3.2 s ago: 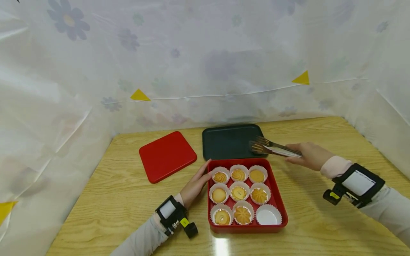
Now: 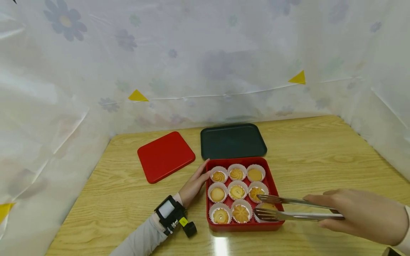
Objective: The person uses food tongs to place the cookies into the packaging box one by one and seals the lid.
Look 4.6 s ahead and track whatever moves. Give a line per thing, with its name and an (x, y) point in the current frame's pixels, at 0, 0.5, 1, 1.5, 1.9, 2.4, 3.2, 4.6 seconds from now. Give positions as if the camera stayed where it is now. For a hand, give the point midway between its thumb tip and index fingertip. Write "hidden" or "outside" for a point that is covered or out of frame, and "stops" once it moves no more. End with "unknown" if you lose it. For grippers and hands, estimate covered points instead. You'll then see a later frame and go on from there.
metal food tongs: (299, 209) (295, 208) (294, 203) (294, 162) (299, 152) (298, 150) (296, 151) hidden
right hand: (315, 214) (309, 213) (308, 207) (309, 167) (310, 159) (309, 156) (308, 161) unknown

